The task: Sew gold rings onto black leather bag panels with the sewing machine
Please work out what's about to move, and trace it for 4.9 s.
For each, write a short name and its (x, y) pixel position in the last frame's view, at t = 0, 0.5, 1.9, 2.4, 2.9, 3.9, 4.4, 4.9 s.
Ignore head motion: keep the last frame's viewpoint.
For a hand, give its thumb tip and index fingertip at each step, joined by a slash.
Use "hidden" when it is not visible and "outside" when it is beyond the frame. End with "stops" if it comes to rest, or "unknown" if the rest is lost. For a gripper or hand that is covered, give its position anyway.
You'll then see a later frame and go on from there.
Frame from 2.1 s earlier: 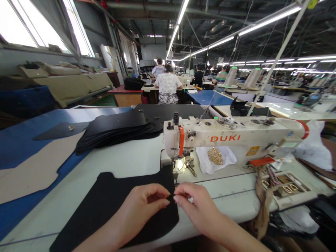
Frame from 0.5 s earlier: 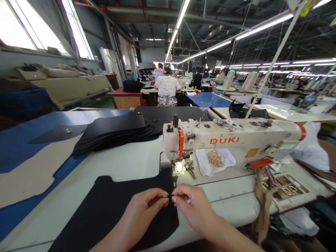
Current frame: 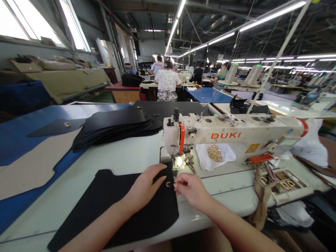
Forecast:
black leather bag panel: (118, 205) (122, 208) (123, 207) (123, 203) stops
gold ring with black tab: (169, 184) (168, 173) (171, 174) hidden hidden hidden (172, 172) (171, 172)
left hand: (164, 178)/(167, 171) (166, 182)/(167, 167) (169, 173)/(170, 178) (171, 173)/(170, 179) (171, 175)/(170, 178) (171, 175)/(170, 177) (171, 175)/(172, 176) (170, 175)/(173, 176)
right hand: (176, 186)/(175, 187) (171, 175)/(171, 175) (175, 199)/(170, 191) (174, 215)/(169, 204) (174, 195)/(169, 188) (173, 195)/(169, 188) (174, 190)/(170, 182) (173, 189)/(170, 181)

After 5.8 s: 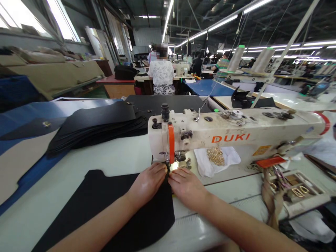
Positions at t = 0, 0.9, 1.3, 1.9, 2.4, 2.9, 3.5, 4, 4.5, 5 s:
left hand: (167, 175)/(169, 176) (167, 172)/(169, 171) stops
right hand: (170, 185)/(169, 184) (170, 182)/(170, 183) (170, 182)/(170, 182) (170, 181)/(169, 180) (171, 182)/(169, 180) (171, 183)/(169, 181) (178, 173)/(173, 174) (184, 155)/(183, 158) (184, 157)/(181, 160) (169, 202)/(166, 191)

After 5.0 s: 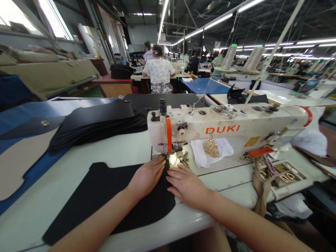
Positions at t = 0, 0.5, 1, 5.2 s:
left hand: (163, 167)/(167, 163) (163, 166)/(167, 161) (164, 165)/(167, 161) (149, 193)/(152, 172)
right hand: (167, 190)/(165, 181) (168, 182)/(166, 179) (168, 181)/(166, 178) (182, 167)/(177, 167)

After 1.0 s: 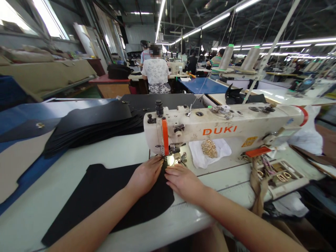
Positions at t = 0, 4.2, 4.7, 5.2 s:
black leather bag panel: hidden (104, 215) (113, 204) (113, 203)
left hand: (162, 166)/(165, 162) (147, 195)/(150, 173) stops
right hand: (166, 183)/(164, 179) (180, 168)/(175, 168) (179, 141)/(173, 136) (193, 139)/(186, 137)

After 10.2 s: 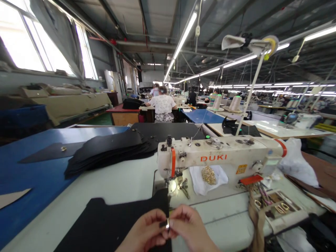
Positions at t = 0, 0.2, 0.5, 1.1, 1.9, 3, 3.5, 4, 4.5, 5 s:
black leather bag panel: (114, 228) (114, 228) (114, 228) (114, 228) (114, 228) (114, 228) (118, 232) (121, 231) (123, 231) (127, 226)
gold ring with black tab: (167, 224) (168, 226) (167, 226) (167, 225) (167, 228) (164, 231) (163, 200) (167, 200) stops
left hand: (172, 224)/(166, 228) (170, 226)/(165, 228) (166, 230)/(163, 233) (168, 232)/(164, 227) (169, 232)/(166, 231) (166, 232)/(163, 233) (160, 200)/(163, 196) (164, 200)/(166, 202) stops
right hand: (168, 224)/(171, 224) (169, 226)/(172, 224) (166, 240)/(169, 228) (173, 227)/(172, 236) (169, 230)/(171, 229) (170, 232)/(169, 239) (168, 202)/(168, 203) (167, 199)/(167, 200) (168, 198)/(168, 203) (172, 217)/(167, 212)

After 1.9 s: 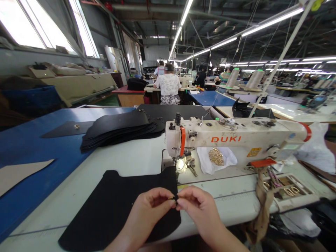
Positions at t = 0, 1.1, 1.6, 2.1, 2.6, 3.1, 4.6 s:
black leather bag panel: (118, 206) (118, 206) (124, 205) (125, 204) (126, 204) (127, 203) (129, 200)
gold ring with black tab: (175, 199) (172, 201) (170, 175) (173, 175) (175, 173) (175, 174) hidden
left hand: (178, 203)/(174, 201) (174, 202)/(171, 202) (168, 175)/(170, 171) (171, 175)/(173, 176) stops
right hand: (178, 201)/(179, 200) (177, 202)/(177, 207) (175, 177)/(175, 177) (173, 174)/(174, 175) (175, 174)/(175, 177) (179, 189)/(174, 185) (176, 199)/(173, 195)

